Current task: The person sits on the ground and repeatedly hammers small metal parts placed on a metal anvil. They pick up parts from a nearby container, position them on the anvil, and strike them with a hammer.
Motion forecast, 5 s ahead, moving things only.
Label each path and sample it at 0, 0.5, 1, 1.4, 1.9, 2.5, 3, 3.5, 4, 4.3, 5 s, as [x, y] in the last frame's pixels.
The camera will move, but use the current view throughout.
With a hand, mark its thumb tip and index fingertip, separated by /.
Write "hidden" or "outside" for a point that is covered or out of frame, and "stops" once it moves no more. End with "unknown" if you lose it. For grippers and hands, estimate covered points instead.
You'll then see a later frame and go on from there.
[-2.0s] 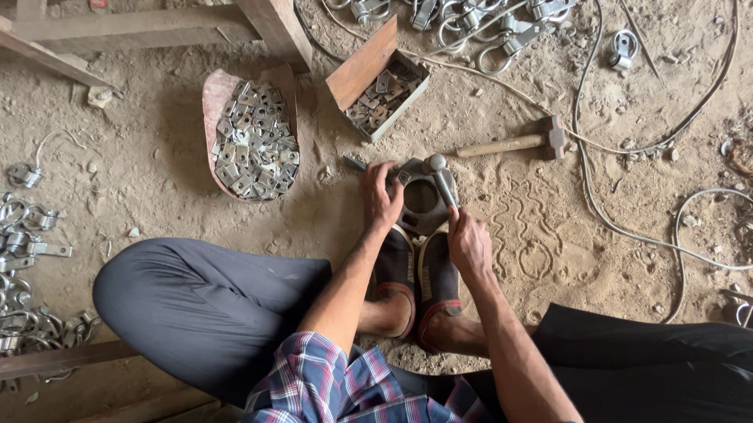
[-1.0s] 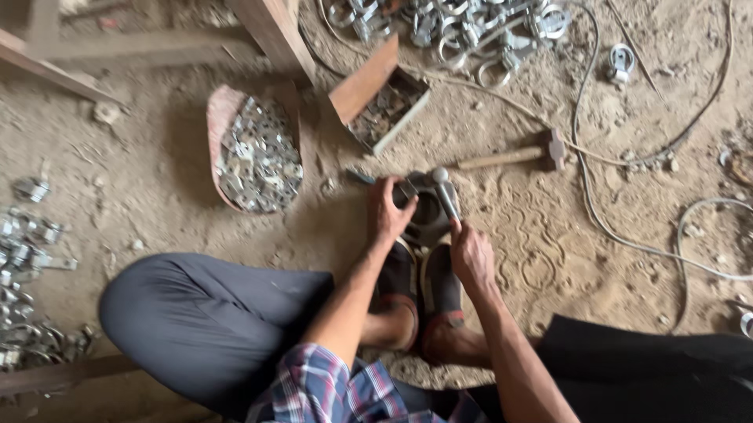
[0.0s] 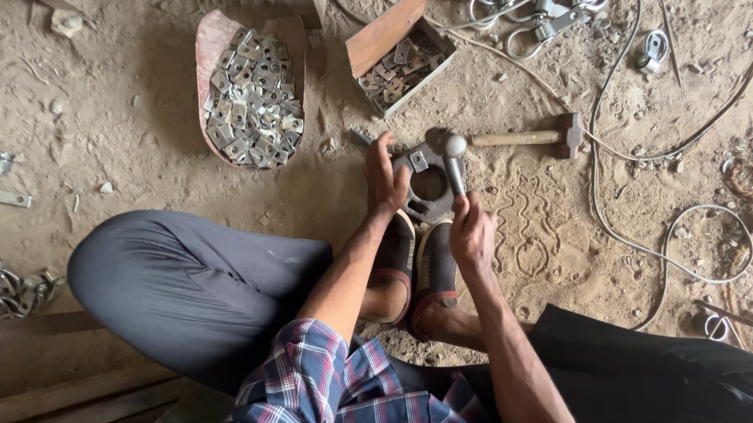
ball-peen hammer with metal handle: [454, 168] [439, 172] [452, 173] [451, 173] [452, 173] [456, 161] [431, 173] [447, 174] [449, 169] [437, 164] [443, 169]
small bent metal bracket with hole: [415, 161] [405, 164] [408, 159] [406, 157] [408, 160] [407, 157] [400, 162] [407, 159] stops
left hand: [401, 165]/[392, 130] [398, 167]/[394, 137] [414, 170]/[411, 143] [412, 168]/[409, 143] [417, 169]/[404, 148] [382, 159]/[383, 141] [386, 166]/[390, 149] [417, 167]/[404, 146] [380, 145]/[377, 132] [372, 149]/[364, 131] [410, 162]/[393, 139]
right hand: [462, 201]/[461, 207] [449, 202]/[452, 210] [458, 206]/[464, 208] [460, 206]/[459, 213] [461, 205]/[458, 215] [463, 200]/[465, 195] [439, 202]/[446, 218] [451, 207]/[460, 215] [455, 203]/[462, 206] [448, 193]/[447, 204] [448, 204]/[453, 207]

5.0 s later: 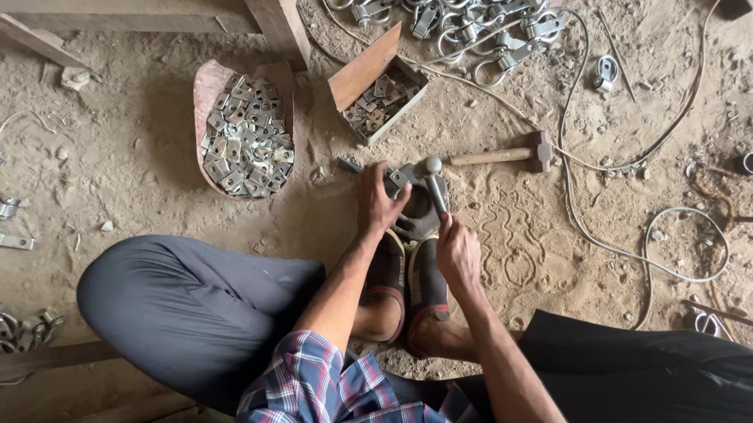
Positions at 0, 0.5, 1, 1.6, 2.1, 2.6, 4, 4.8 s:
ball-peen hammer with metal handle: [437, 189] [439, 197] [447, 193] [447, 199] [439, 191] [441, 192] [439, 186] [422, 194]
small bent metal bracket with hole: hidden hidden hidden hidden [376, 142] [398, 181] [398, 183] [391, 182]
left hand: [405, 184]/[388, 163] [397, 113]/[350, 85] [246, 104]/[229, 96] [259, 121]/[263, 118] [373, 133]/[372, 119] [391, 181]/[398, 180] [401, 195]/[385, 162] [387, 191]/[388, 175]

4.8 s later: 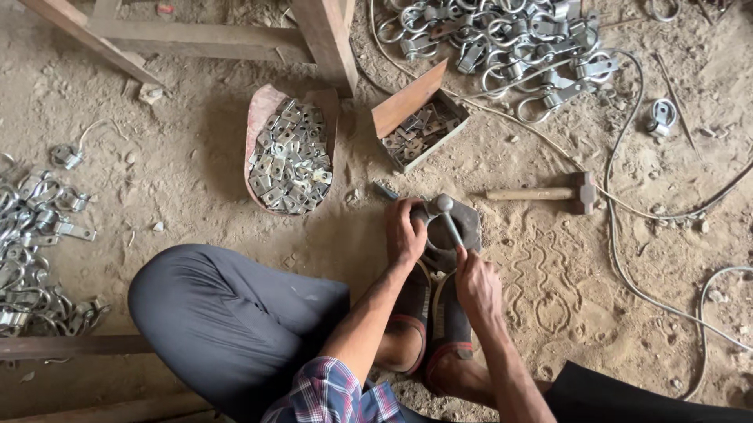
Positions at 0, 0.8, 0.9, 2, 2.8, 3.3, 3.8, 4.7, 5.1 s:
left hand: [416, 219]/[418, 203] [407, 216]/[410, 192] [408, 216]/[408, 192] [407, 218]/[414, 202] [405, 211]/[414, 197] [407, 212]/[414, 195] [403, 214]/[405, 190] [405, 215]/[413, 195] [414, 216]/[422, 205]

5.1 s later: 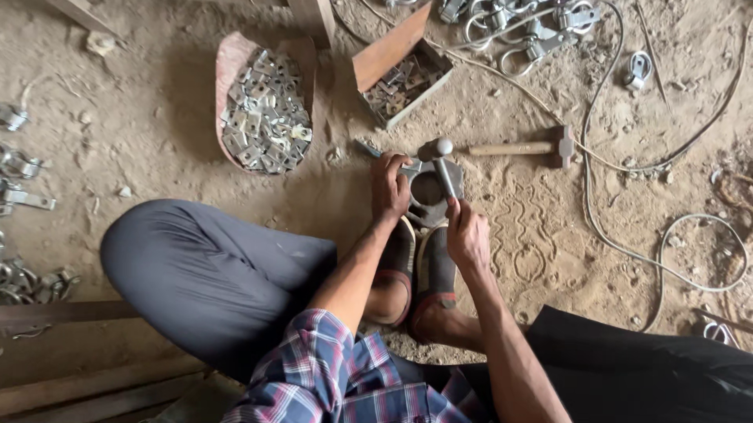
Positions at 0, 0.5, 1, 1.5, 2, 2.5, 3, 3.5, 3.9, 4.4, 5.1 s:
ball-peen hammer with metal handle: [445, 172] [450, 172] [435, 184] [441, 185] [443, 186] [443, 183] [444, 180] [451, 166] [443, 172] [445, 178] [454, 179]
small bent metal bracket with hole: [412, 166] [408, 164] [403, 167] [405, 148] [409, 144] [413, 140] [405, 155] [412, 162] [413, 161] [420, 145] hidden
left hand: [399, 174]/[407, 162] [395, 172]/[397, 152] [390, 173]/[391, 149] [398, 152]/[401, 143] [402, 139]/[404, 137] [413, 132]/[413, 126] [409, 160]/[408, 141] [421, 179]/[402, 137] [426, 178]/[404, 133] [407, 154]/[409, 144] [416, 138]/[431, 133]
right hand: [452, 201]/[453, 213] [462, 203]/[459, 216] [442, 209]/[453, 221] [446, 216]/[456, 218] [448, 215]/[458, 218] [448, 213]/[459, 219] [449, 208]/[458, 213] [462, 195]/[462, 210] [447, 197]/[460, 205] [452, 208]/[462, 212] [460, 206]/[460, 215]

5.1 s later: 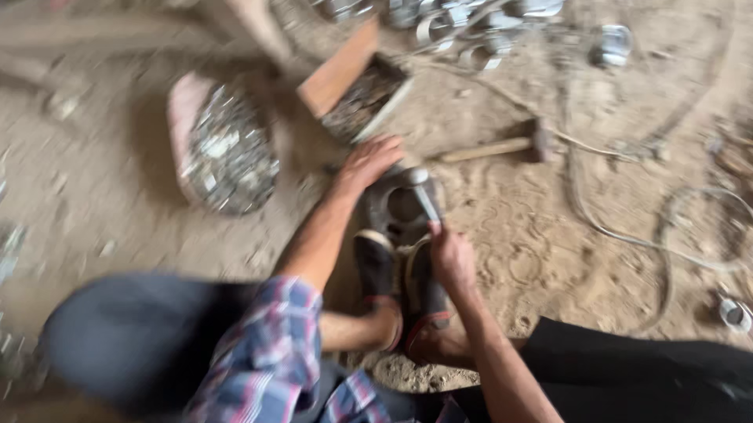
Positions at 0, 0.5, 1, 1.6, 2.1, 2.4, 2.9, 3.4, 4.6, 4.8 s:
ball-peen hammer with metal handle: [425, 199] [424, 198] [419, 197] [421, 194] [419, 187] [409, 189] [409, 188] [408, 191] [418, 188] [421, 186]
small bent metal bracket with hole: hidden hidden [386, 158] [383, 181] stops
left hand: [383, 161]/[397, 154] [396, 146]/[398, 143] [386, 167]/[387, 153] [393, 192]/[374, 163] [388, 194]/[374, 176] [387, 191]/[373, 172] [385, 194]/[372, 172] [390, 195]/[373, 172] [382, 194]/[372, 170] [368, 191]/[374, 171]
right hand: [433, 226]/[435, 234] [434, 224]/[445, 235] [428, 228]/[438, 230] [432, 225]/[440, 229] [427, 217]/[432, 227] [416, 218]/[429, 223] [416, 216]/[428, 225] [416, 222]/[429, 221] [426, 216]/[431, 228] [426, 216]/[434, 223]

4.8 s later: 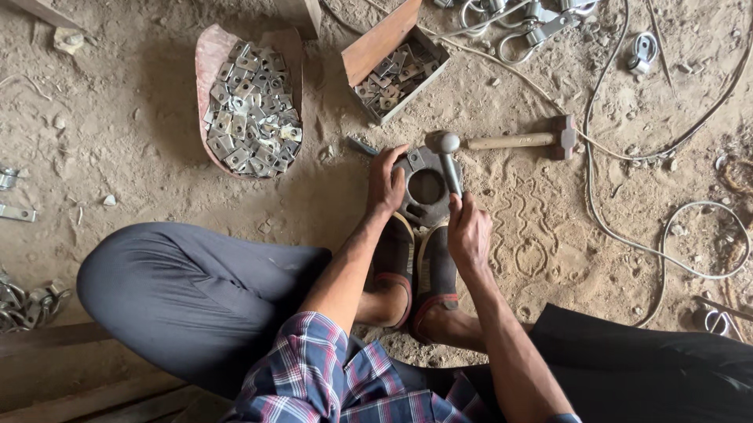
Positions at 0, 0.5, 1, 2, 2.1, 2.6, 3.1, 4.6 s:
ball-peen hammer with metal handle: [451, 168] [435, 175] [429, 179] [447, 166] [443, 168] [443, 174] [433, 178] [439, 170]
small bent metal bracket with hole: [413, 160] [406, 163] [404, 162] [411, 162] [413, 162] [410, 163] [408, 170] [397, 165]
left hand: [397, 167]/[405, 147] [392, 167]/[401, 149] [392, 167]/[401, 151] [391, 166]/[400, 151] [393, 166]/[402, 152] [391, 165]/[398, 154] [393, 169]/[401, 156] [382, 159]/[385, 138]
right hand: [453, 198]/[458, 207] [442, 204]/[449, 213] [436, 207]/[446, 220] [453, 202]/[454, 214] [447, 202]/[449, 216] [449, 205]/[452, 215] [436, 207]/[447, 216] [447, 204]/[450, 211]

